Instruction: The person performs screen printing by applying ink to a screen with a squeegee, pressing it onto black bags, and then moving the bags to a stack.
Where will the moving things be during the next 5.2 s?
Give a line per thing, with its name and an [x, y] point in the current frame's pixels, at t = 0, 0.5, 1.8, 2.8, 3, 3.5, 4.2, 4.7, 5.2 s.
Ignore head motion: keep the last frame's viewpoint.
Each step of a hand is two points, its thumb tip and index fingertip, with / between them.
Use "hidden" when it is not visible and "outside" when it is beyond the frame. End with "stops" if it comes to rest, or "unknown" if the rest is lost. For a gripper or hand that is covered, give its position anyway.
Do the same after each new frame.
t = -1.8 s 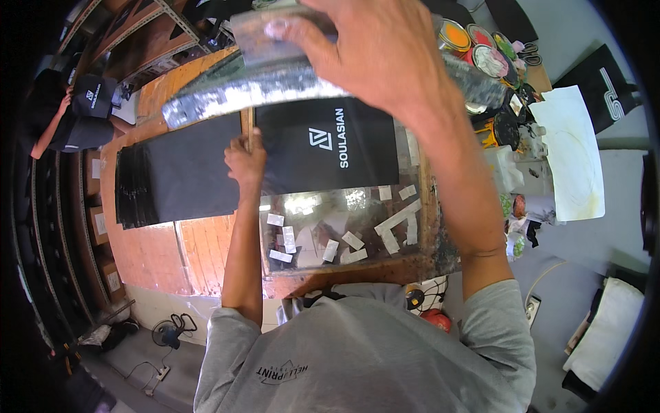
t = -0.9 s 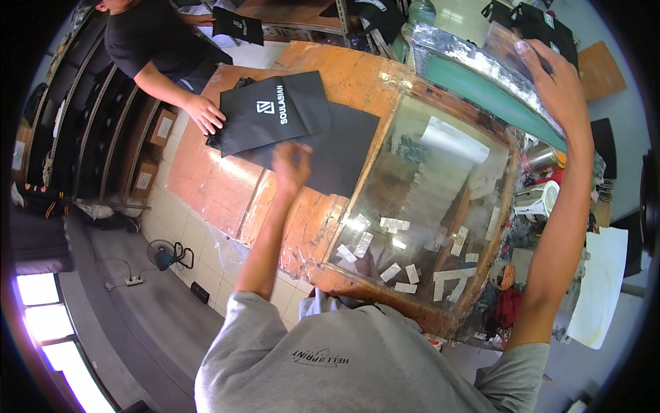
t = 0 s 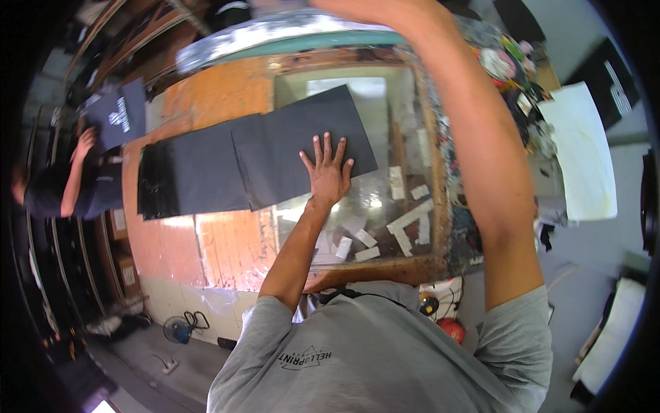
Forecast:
green mesh printing screen frame: [315, 37] [310, 30] [343, 125] [341, 123] [341, 123] [341, 123] [331, 76] [310, 20] [323, 29]
wooden squeegee: outside outside [349, 171] [340, 77] [350, 60] [342, 148] [298, 38] outside outside
black fabric bag: [304, 147] [357, 134] hidden hidden hidden hidden [325, 136] [253, 140] [107, 205]
left hand: [349, 162]/[341, 140] [375, 170]/[367, 146] [318, 200]/[323, 203] [324, 210]/[328, 210] [327, 211]/[326, 216] [326, 206]/[323, 207] [277, 130]/[274, 138] [221, 145]/[217, 154] [250, 180]/[244, 182]
right hand: outside outside [353, 172]/[335, 148] [347, 79]/[331, 60] [353, 63]/[335, 45] [353, 151]/[326, 128] [299, 40]/[321, 18] outside outside

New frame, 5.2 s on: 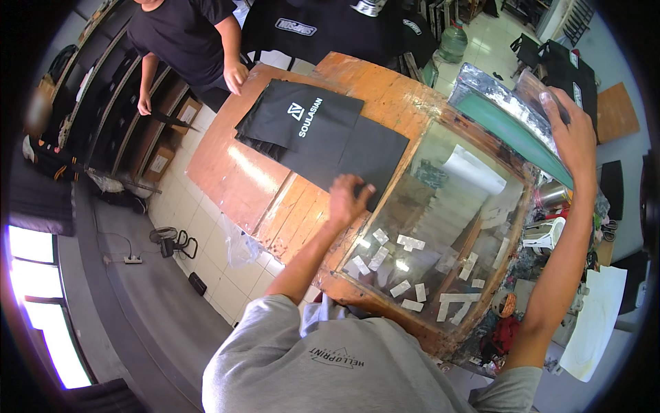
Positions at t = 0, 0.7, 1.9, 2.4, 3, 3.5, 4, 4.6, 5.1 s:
green mesh printing screen frame: [510, 126] [505, 122] [505, 123] [486, 193] [459, 196] [458, 198] [458, 198] [479, 193] [505, 145]
wooden squeegee: [538, 95] [533, 102] [526, 86] [475, 215] [443, 235] [475, 157] [485, 151] [463, 233] [497, 185]
black fabric bag: [356, 160] [400, 180] [487, 220] hidden hidden hidden hidden hidden [452, 210]
left hand: [364, 184]/[358, 181] [403, 206]/[400, 190] [450, 254]/[455, 230] [425, 236]/[421, 217] [409, 240]/[396, 245] [404, 244]/[400, 247] [406, 249]/[400, 252] [425, 233]/[423, 231] [405, 169]/[394, 168]
right hand: [545, 95]/[549, 90] [540, 102]/[546, 101] [541, 106]/[542, 110] [470, 211]/[481, 187] [444, 238]/[445, 213] [478, 163]/[475, 140] [490, 160]/[484, 135] [449, 237]/[469, 208] [536, 123]/[536, 138]

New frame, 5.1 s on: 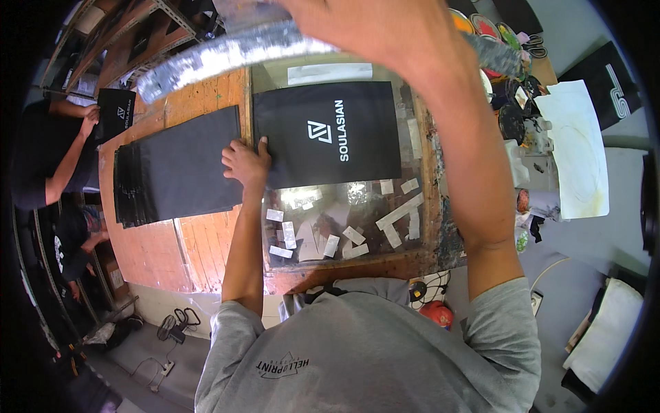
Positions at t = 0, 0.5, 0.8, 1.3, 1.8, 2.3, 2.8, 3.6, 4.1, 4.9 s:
green mesh printing screen frame: [294, 41] [310, 5] [287, 2] [282, 13] [282, 19] [279, 8] [277, 13] [335, 65] [328, 116] [327, 116]
wooden squeegee: [310, 97] outside outside outside outside outside outside [284, 33] [338, 164] [322, 61]
black fabric bag: [328, 134] [231, 139] [146, 172] [146, 172] hidden hidden hidden hidden hidden hidden
black fabric bag: [188, 167] [188, 167] [188, 167] [191, 168] [293, 135] [333, 127] [334, 134] [327, 156] stops
left hand: [255, 133]/[246, 140] [166, 154]/[161, 162] [172, 181]/[166, 186] [236, 175]/[232, 177] [350, 156]/[341, 132] [367, 162]/[355, 134] [360, 174]/[345, 146] [348, 178]/[331, 148] [303, 196]/[307, 198] [307, 206]/[311, 204]
right hand: outside outside outside outside outside outside outside [284, 16]/[303, 17] [342, 168]/[323, 144] [330, 63]/[310, 44]

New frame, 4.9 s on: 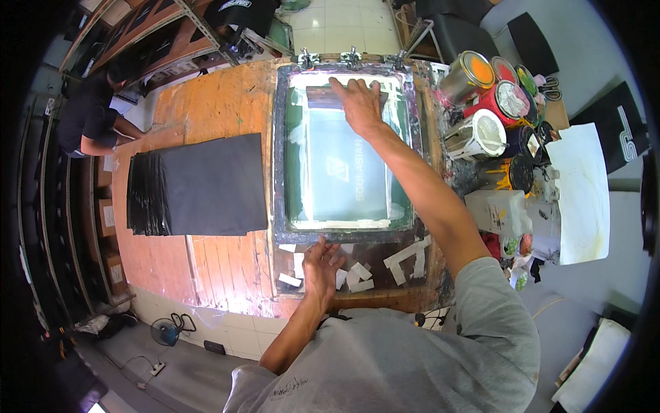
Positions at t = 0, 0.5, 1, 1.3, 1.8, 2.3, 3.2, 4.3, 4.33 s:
green mesh printing screen frame: [345, 153] [345, 153] [347, 153] [340, 136] [340, 58] [339, 49] [339, 58] [321, 62] [319, 63]
wooden squeegee: [344, 97] [344, 95] [349, 223] [334, 138] [338, 48] outside outside [328, 7] [329, 11]
black fabric bag: [347, 207] [347, 207] [347, 207] [347, 207] [342, 167] [164, 188] [172, 188] stops
black fabric bag: [213, 185] [213, 185] [213, 185] [213, 185] [213, 185] [213, 185] [213, 185] [245, 188] [251, 188]
left hand: [320, 240]/[323, 236] [323, 243]/[323, 244] [315, 239]/[316, 234] [275, 189]/[292, 183] [272, 165]/[267, 167] [132, 218]/[123, 220] [273, 224]/[252, 211] [295, 198]/[288, 193] [301, 200]/[293, 193]
right hand: [353, 99]/[334, 79] [357, 98]/[333, 79] [344, 230]/[335, 199] [323, 143]/[344, 103] outside outside outside outside outside

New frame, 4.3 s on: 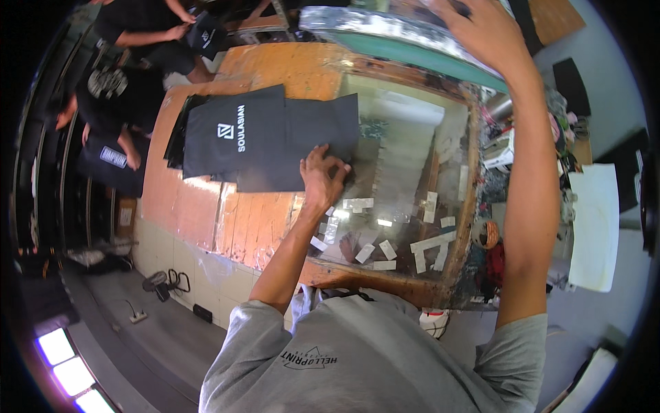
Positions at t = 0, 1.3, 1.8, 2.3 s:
wooden squeegee: [428, 10] outside outside hidden
black fabric bag: [309, 142] [413, 151] [411, 154] [408, 155]
left hand: [347, 172]/[341, 164] [407, 195]/[404, 171] [407, 200]/[402, 175] [409, 201]/[401, 176]

